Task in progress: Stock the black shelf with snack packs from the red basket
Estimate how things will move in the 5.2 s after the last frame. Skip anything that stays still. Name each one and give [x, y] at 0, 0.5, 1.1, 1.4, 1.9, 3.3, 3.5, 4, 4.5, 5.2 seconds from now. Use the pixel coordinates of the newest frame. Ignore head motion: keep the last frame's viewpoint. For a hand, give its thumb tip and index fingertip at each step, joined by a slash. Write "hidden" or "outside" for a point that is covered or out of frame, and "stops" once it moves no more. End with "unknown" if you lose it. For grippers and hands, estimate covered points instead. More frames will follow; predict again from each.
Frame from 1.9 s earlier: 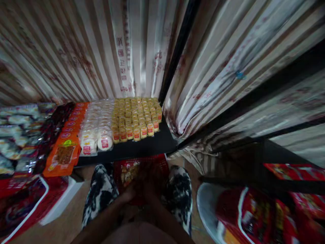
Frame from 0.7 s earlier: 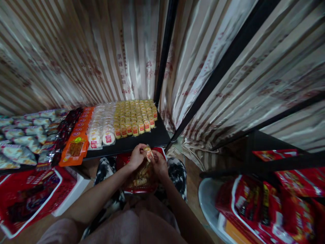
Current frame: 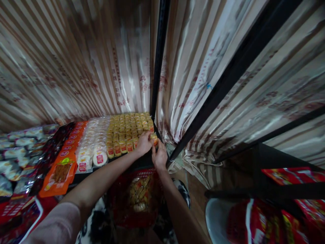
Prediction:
small yellow snack pack with red label: [153, 139] [155, 129] [153, 133] hidden hidden [152, 132] stops
small yellow snack pack with red label: hidden hidden hidden hidden hidden hidden hidden hidden [142, 185] [151, 156]
left hand: [152, 139]/[154, 134] [153, 127]/[156, 124] [151, 128]/[153, 126] [153, 131]/[153, 133] [155, 139]/[157, 138] [155, 181]/[158, 184] unknown
right hand: [154, 146]/[157, 139] [155, 133]/[159, 128] [154, 136]/[154, 131] [154, 138]/[153, 133] [157, 143]/[156, 136] [153, 180]/[152, 181] unknown

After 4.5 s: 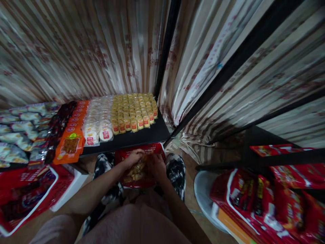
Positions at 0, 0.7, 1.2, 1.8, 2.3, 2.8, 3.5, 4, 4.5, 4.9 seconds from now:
small yellow snack pack with red label: [146, 157] [155, 133] [160, 113] [158, 115] stops
left hand: [144, 155]/[146, 155] [155, 132]/[156, 125] [158, 113]/[161, 107] [156, 111]/[158, 108] [158, 114]/[158, 115] [159, 118]/[160, 116] [150, 159]/[153, 156] unknown

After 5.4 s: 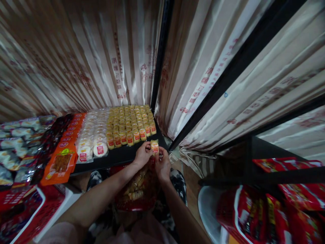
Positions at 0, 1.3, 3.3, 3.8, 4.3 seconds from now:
small yellow snack pack with red label: [155, 148] [150, 133] stops
left hand: [153, 150]/[152, 144] [151, 140]/[152, 137] unknown
right hand: [158, 153]/[158, 148] [153, 138]/[153, 135] unknown

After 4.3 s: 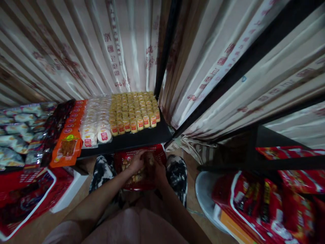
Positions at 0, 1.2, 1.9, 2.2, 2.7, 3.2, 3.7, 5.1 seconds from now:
small yellow snack pack with red label: [150, 159] [159, 150] [159, 127] [156, 114] [152, 94] [153, 90] [158, 89] hidden
left hand: [141, 160]/[148, 152] [153, 147]/[150, 145] [155, 129]/[155, 123] [156, 116]/[158, 111] [151, 93]/[149, 92] [153, 89]/[151, 88] [157, 90]/[156, 87] [158, 98]/[158, 99]

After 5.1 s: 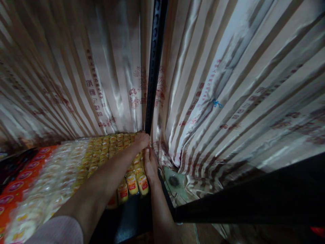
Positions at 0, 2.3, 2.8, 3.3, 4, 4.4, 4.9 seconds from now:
small yellow snack pack with red label: hidden hidden hidden outside outside [146, 233] [142, 180]
right hand: [148, 149]/[147, 144] [141, 243]/[138, 239] outside/[139, 239] outside outside/[148, 230] [146, 229]/[147, 203] [153, 185]/[151, 171]

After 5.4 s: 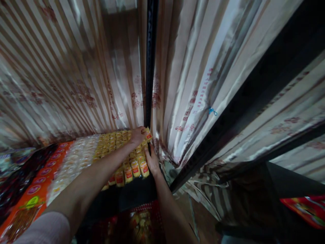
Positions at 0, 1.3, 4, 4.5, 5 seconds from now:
left hand: [146, 133]/[147, 131] [149, 137]/[152, 137] [129, 231]/[129, 232] [121, 227]/[127, 217] [123, 229]/[125, 218]
right hand: [146, 149]/[150, 143] [146, 149]/[146, 144] [128, 213]/[130, 208] unknown

